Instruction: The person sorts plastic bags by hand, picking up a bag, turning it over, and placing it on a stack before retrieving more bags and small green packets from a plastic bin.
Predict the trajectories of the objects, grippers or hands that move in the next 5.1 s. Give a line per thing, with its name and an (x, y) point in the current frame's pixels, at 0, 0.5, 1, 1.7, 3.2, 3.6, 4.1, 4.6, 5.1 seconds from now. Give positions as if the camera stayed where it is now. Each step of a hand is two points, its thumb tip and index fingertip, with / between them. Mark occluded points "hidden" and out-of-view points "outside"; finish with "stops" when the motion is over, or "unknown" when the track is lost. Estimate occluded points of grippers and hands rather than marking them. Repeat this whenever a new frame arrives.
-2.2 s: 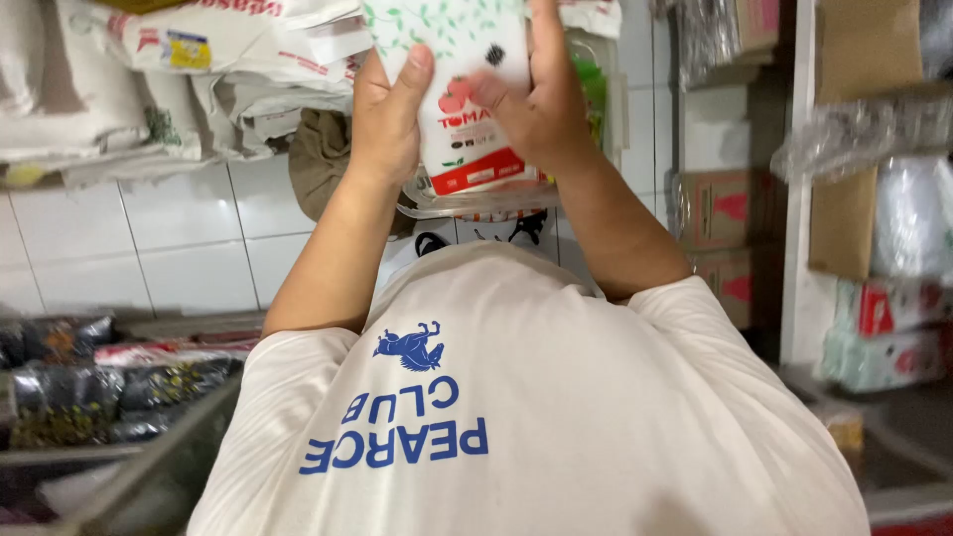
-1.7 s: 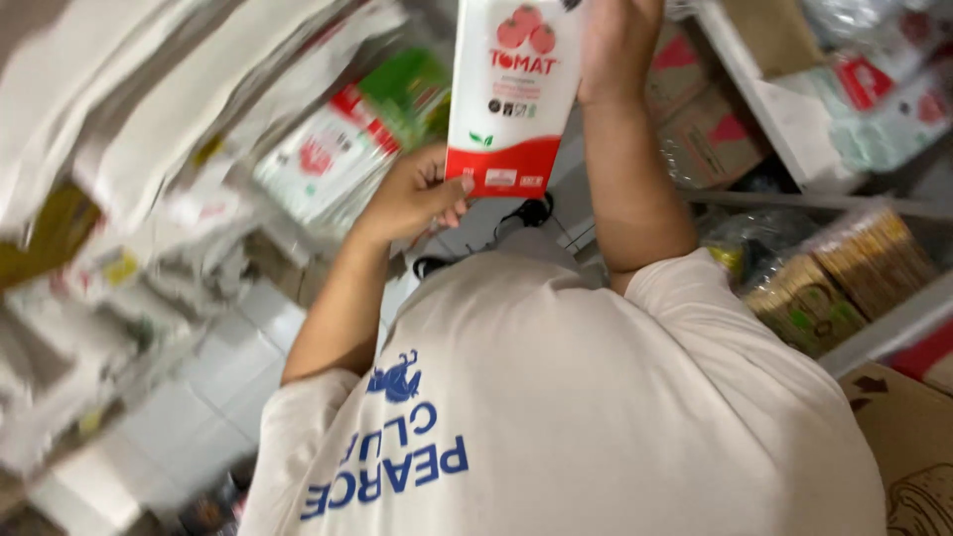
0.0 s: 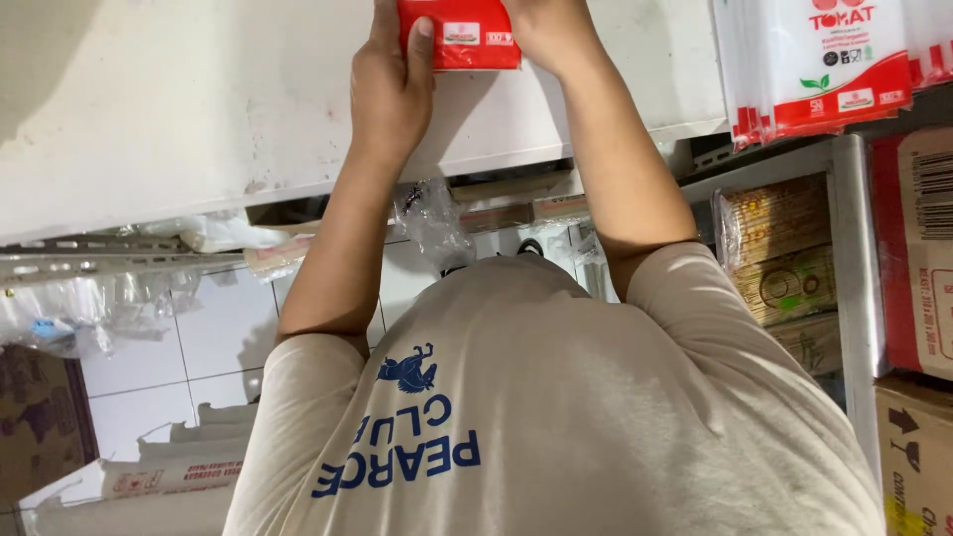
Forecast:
white and red Tomat plastic bag pack: (459, 22) outside (464, 6) hidden hidden hidden hidden hidden hidden
left hand: (424, 26)/outside (475, 1)/(416, 2) (404, 71)/(327, 4) (433, 428)/(437, 395) outside outside outside outside outside

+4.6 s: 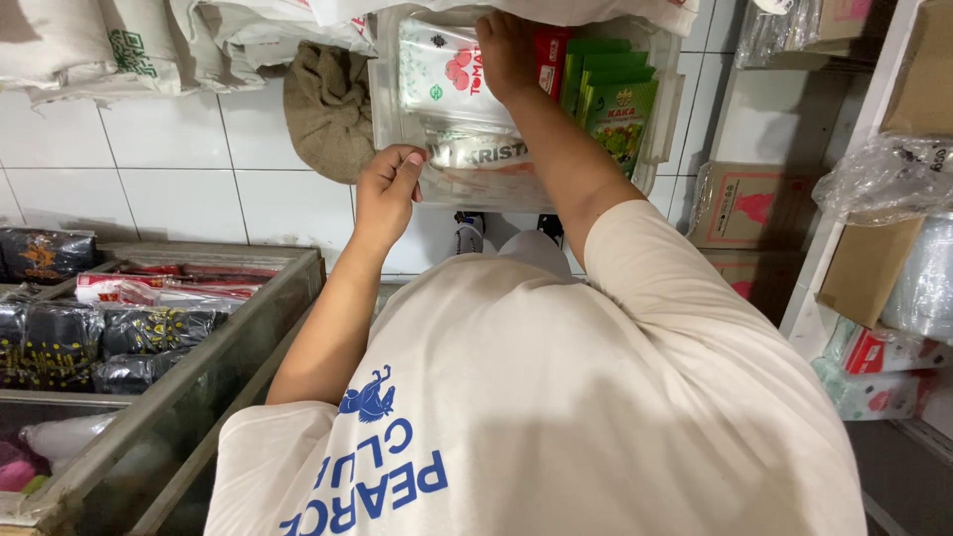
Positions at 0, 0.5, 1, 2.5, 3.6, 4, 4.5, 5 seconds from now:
white and red Tomat plastic bag pack: (474, 71) (452, 71) (401, 199) (512, 131) (814, 241) outside outside outside
left hand: (417, 156)/(428, 160) (420, 170)/(431, 178) (366, 140)/(429, 112) unknown
right hand: (485, 37)/(482, 28) (458, 70)/(461, 68) (457, 156)/(444, 135) (476, 259)/(541, 187) (891, 287)/(863, 135) outside outside unknown

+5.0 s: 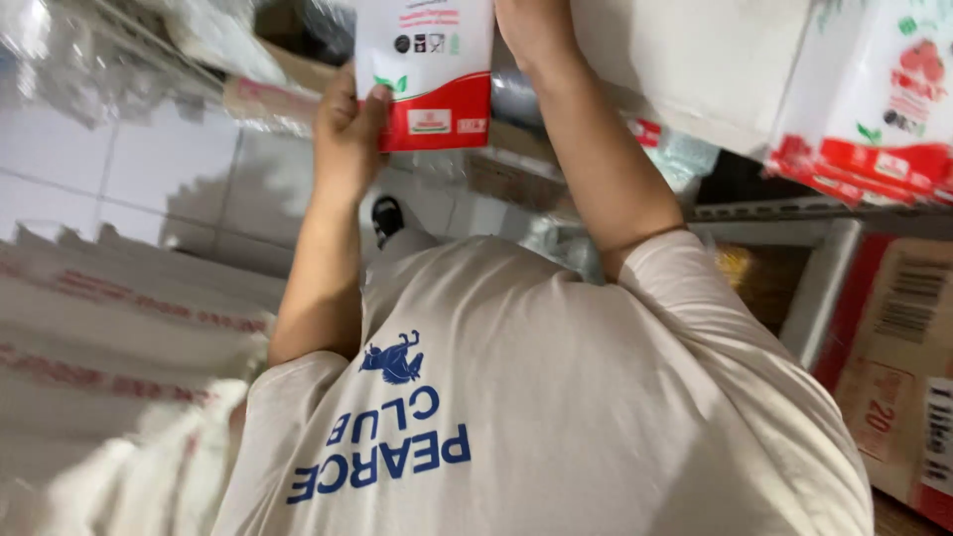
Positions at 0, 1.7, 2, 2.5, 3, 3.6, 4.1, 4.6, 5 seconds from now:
white and red Tomat plastic bag pack: (427, 30) outside outside outside hidden hidden hidden hidden hidden

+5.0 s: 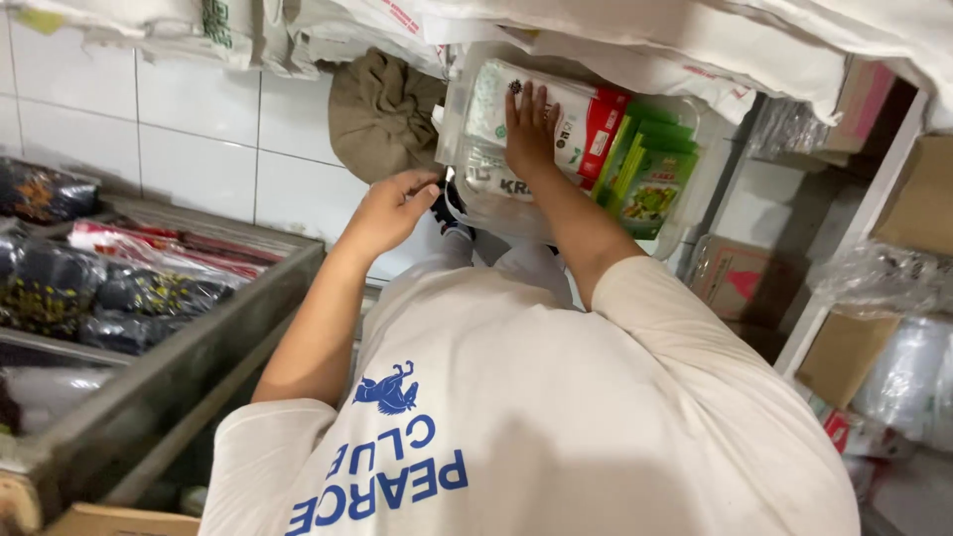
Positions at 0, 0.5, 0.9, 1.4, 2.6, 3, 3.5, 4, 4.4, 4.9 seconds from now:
white and red Tomat plastic bag pack: (539, 119) (534, 113) (536, 117) (451, 90) (394, 133) (496, 101) (522, 151) (725, 216) (873, 321) (938, 394)
left hand: (434, 190)/(436, 177) (447, 152)/(457, 155) (449, 149)/(459, 155) (453, 132)/(468, 67) (320, 105)/(410, 79) (562, 226)/(580, 113) (583, 152)/(594, 52) (722, 196)/(747, 150) (845, 285)/(852, 270) (860, 409)/(860, 406)
right hand: (513, 138)/(510, 89) (524, 111)/(529, 103) (507, 118)/(516, 115) (472, 104)/(469, 104) (366, 97)/outside (538, 88)/(488, 19) (614, 135)/(550, 98) (757, 259)/(763, 182) outside outside

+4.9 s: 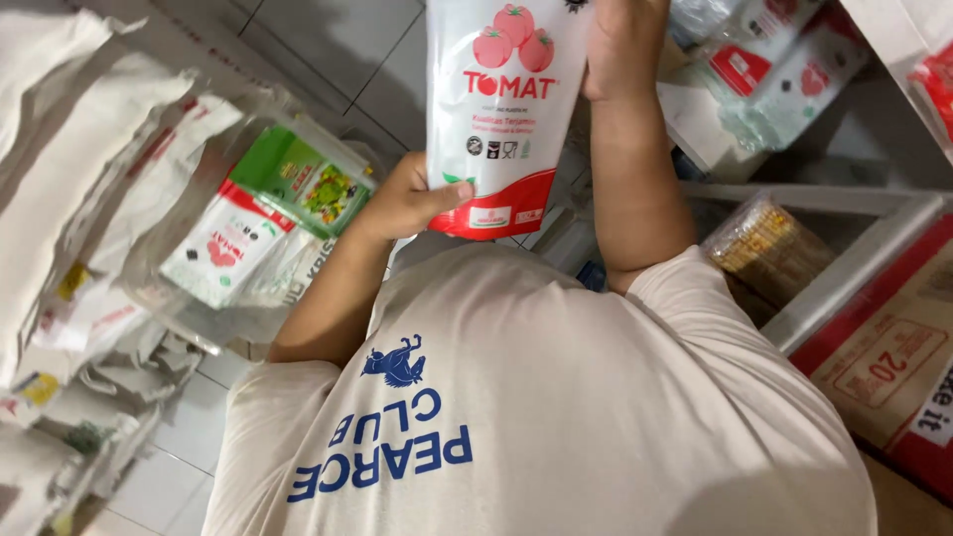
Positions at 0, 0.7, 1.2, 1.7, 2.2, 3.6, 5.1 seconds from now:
white and red Tomat plastic bag pack: (503, 86) outside outside outside outside outside hidden
left hand: (468, 188)/(485, 173) (498, 25)/(518, 19) outside outside outside outside (214, 286)/(213, 285)
right hand: outside outside outside outside outside outside (217, 234)/(202, 245)

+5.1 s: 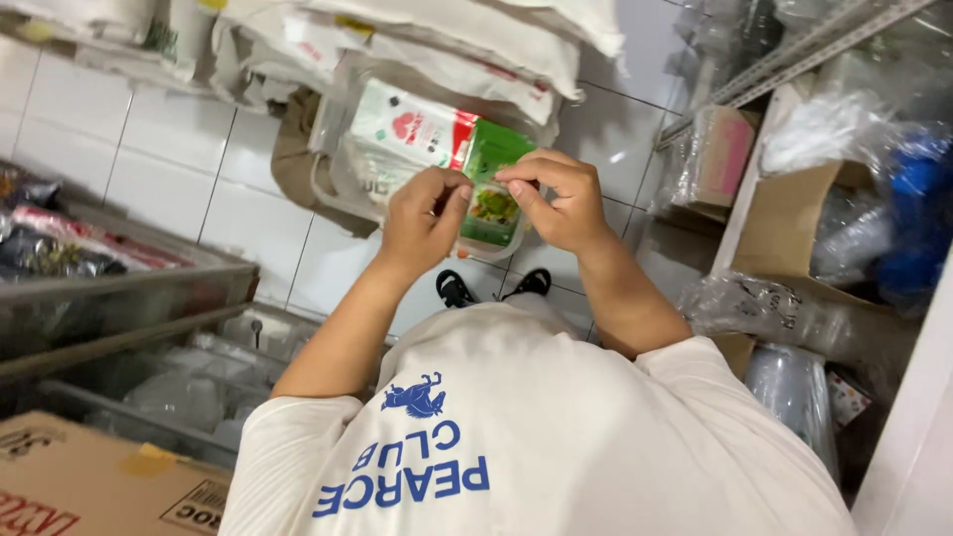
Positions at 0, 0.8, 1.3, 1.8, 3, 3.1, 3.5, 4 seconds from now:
white and red Tomat plastic bag pack: (414, 130) (414, 130) (414, 130) (411, 126) (246, 49) (210, 32) (196, 61) (184, 50)
left hand: (465, 187)/(464, 185) (292, 121)/(296, 124) (211, 42)/(219, 49) (198, 46)/(206, 53) (165, 37)/outside outside outside outside
right hand: (514, 182)/(504, 175) (375, 123)/(366, 119) (323, 127)/(329, 107) (367, 137)/(372, 97) (208, 42)/(217, 38) (148, 40)/(168, 10) (61, 79)/outside (133, 60)/outside

